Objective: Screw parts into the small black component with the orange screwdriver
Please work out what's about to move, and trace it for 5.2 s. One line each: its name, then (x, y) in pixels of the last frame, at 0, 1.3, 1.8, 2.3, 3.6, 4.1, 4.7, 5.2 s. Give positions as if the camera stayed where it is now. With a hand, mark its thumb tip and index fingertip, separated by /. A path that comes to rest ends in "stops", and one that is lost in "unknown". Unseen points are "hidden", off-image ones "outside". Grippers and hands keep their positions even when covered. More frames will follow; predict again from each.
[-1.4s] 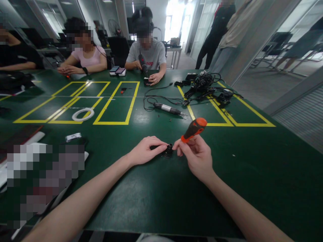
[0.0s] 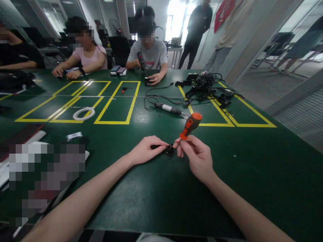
orange and black screwdriver: (189, 128) (189, 129) (191, 130) (191, 131) (187, 135) (188, 132) (189, 131) (189, 129)

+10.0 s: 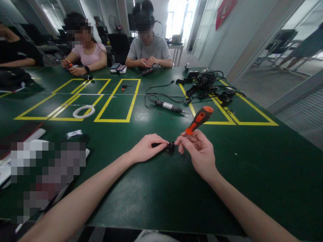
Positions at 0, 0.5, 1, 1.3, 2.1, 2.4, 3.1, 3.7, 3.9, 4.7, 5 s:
orange and black screwdriver: (194, 124) (190, 126) (192, 127) (190, 126) (193, 125) (193, 130) (191, 126) (195, 132) (194, 131) (189, 127) (189, 126)
left hand: (147, 147)/(150, 150) (147, 147)/(150, 150) (147, 147)/(150, 150) (147, 147)/(150, 150) (147, 147)/(150, 150) (147, 147)/(150, 150) (149, 158)/(150, 150) stops
right hand: (161, 139)/(161, 139) (159, 140)/(158, 143) (158, 140)/(161, 142) (160, 139)/(157, 141) (163, 138)/(161, 139) (156, 141)/(161, 146) (161, 139)/(157, 141) (157, 144)/(165, 147) (156, 144)/(165, 147) (158, 143)/(157, 145) (159, 142)/(155, 141)

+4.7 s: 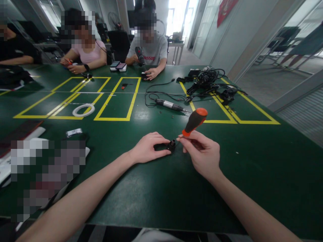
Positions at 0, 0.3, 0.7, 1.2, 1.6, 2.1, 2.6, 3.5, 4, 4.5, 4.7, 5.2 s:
left hand: (151, 155)/(151, 149) (150, 155)/(151, 149) (150, 155)/(151, 149) (151, 156)/(152, 149) (150, 156)/(150, 149) (146, 158)/(151, 150) (141, 156)/(151, 150) (141, 156)/(142, 156) (142, 155)/(143, 156) (143, 154)/(143, 155) (143, 154)/(144, 152) (151, 155)/(151, 148)
right hand: (159, 142)/(158, 144) (160, 141)/(156, 140) (158, 142)/(160, 144) (161, 139)/(160, 137) (160, 138)/(162, 142) (161, 140)/(162, 143) (161, 140)/(161, 142) (157, 141)/(162, 142) (159, 140)/(160, 141) (160, 140)/(165, 142) (159, 140)/(162, 141) (161, 139)/(165, 139)

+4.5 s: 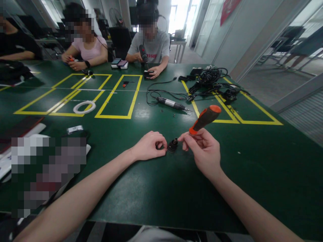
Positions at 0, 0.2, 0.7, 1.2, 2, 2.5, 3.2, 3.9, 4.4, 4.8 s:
left hand: (145, 153)/(144, 154) (144, 152)/(145, 151) (152, 154)/(152, 147) (152, 154)/(152, 147) (152, 154)/(153, 147) (152, 154)/(152, 147) (153, 154)/(153, 147) (152, 154)/(152, 148) stops
right hand: (162, 139)/(167, 140) (161, 139)/(164, 140) (163, 138)/(167, 138) (161, 139)/(166, 139) (164, 137)/(165, 142) (164, 137)/(168, 141) (164, 137)/(164, 140) (166, 135)/(162, 135) (165, 135)/(160, 138) (161, 137)/(163, 138)

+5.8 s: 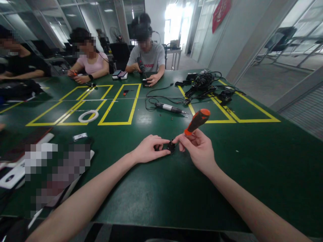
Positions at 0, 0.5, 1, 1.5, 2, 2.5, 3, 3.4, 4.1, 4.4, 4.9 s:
orange and black screwdriver: (193, 126) (201, 119) (171, 145) (168, 149) (177, 152) (205, 128) (187, 121) (193, 130) (191, 134) (191, 130) (179, 125)
small black component: (170, 147) (170, 146) (167, 141) (166, 144) (165, 144) (161, 132) (168, 142) (168, 142) (169, 145) (169, 145) (168, 140)
left hand: (150, 155)/(150, 148) (152, 157)/(144, 155) (144, 148)/(140, 152) (146, 154)/(138, 153) (143, 152)/(138, 152) (144, 140)/(143, 138) (150, 152)/(145, 145) (140, 149)/(150, 142) (142, 151)/(150, 145) (141, 150)/(150, 147) (144, 141)/(149, 134)
right hand: (158, 138)/(162, 141) (166, 131)/(160, 136) (152, 148)/(152, 155) (151, 151)/(149, 156) (153, 150)/(153, 156) (165, 130)/(158, 139) (159, 135)/(158, 138) (160, 139)/(156, 144) (157, 141)/(153, 149) (156, 141)/(151, 148) (149, 141)/(148, 144)

